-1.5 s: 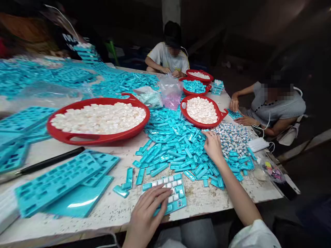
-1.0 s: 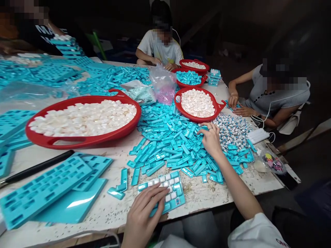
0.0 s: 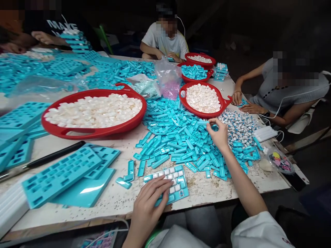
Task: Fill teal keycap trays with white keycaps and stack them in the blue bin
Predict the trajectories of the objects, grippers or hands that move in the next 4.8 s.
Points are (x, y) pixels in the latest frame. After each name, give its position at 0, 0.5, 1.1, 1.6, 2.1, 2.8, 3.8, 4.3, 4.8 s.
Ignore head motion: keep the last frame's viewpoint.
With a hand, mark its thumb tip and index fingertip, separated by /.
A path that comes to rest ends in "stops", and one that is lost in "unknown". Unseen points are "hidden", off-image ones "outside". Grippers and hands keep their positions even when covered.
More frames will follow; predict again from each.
right hand: (207, 123)/(206, 123) (176, 122)/(172, 115) (186, 121)/(183, 119) (201, 121)/(193, 122) (205, 120)/(198, 120) (203, 129)/(200, 125) (195, 139)/(188, 136) (197, 123)/(196, 124) (202, 127)/(202, 123)

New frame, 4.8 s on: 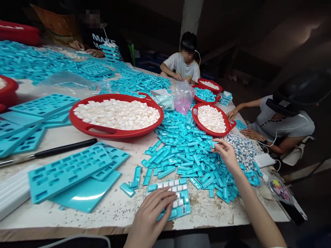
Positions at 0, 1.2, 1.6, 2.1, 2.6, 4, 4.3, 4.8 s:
right hand: (214, 144)/(212, 140) (178, 132)/(173, 132) (193, 133)/(189, 134) (187, 138)/(183, 139) (188, 134)/(183, 128) (185, 136)/(182, 130) (184, 131)/(182, 129) (188, 133)/(188, 131)

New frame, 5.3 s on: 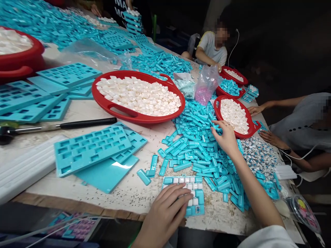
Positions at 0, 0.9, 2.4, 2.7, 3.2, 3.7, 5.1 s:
left hand: (184, 203)/(195, 197) (195, 136)/(197, 132) (198, 135)/(203, 132) (201, 128)/(201, 128) (214, 139)/(215, 137) (222, 159)/(230, 154) (203, 131)/(205, 122)
right hand: (213, 128)/(210, 123) (219, 166)/(212, 166) (212, 172)/(206, 172) (212, 171)/(206, 171) (209, 172)/(203, 172) (201, 189)/(197, 186) (222, 149)/(219, 151)

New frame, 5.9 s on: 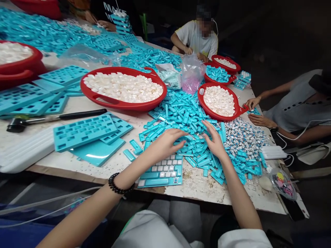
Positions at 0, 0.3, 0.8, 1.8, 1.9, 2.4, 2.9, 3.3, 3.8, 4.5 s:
left hand: (186, 141)/(189, 135) (179, 159)/(184, 156) (155, 184)/(164, 177) (156, 181)/(165, 177) stops
right hand: (203, 133)/(200, 125) (202, 134)/(201, 130) (204, 132)/(202, 131) (206, 141)/(201, 134) (216, 148)/(213, 140) (209, 170)/(214, 167) (231, 174)/(231, 166) (220, 170)/(222, 163) (199, 157)/(199, 148) (238, 170)/(238, 171)

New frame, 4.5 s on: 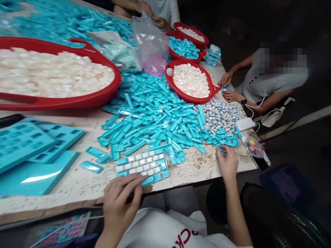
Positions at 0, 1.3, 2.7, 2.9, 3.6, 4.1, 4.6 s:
small teal keycap: (221, 149) (163, 176) stops
left hand: (138, 183)/(148, 178) (154, 183)/(162, 176) (155, 181)/(161, 177) (155, 182)/(161, 178) (158, 186)/(161, 179) (155, 184)/(164, 179) (148, 185)/(141, 153)
right hand: (219, 147)/(220, 148) (165, 178)/(160, 174) (169, 176)/(161, 173) (168, 177)/(160, 174) (170, 179)/(159, 177) (169, 181)/(156, 179) (183, 174)/(177, 169)

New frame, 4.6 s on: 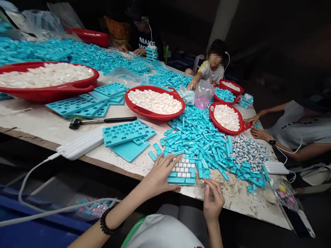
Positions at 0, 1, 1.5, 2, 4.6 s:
teal keyboard tray with white keycaps: (179, 171) (181, 183) (173, 191) (136, 228) outside
left hand: (178, 186)/(183, 157) (163, 187)/(165, 164) (157, 198)/(157, 181) (113, 244)/(122, 219) outside
right hand: (208, 187)/(204, 180) (189, 196)/(194, 181) (184, 204)/(189, 189) (150, 229)/(157, 210) (139, 223)/(145, 221)

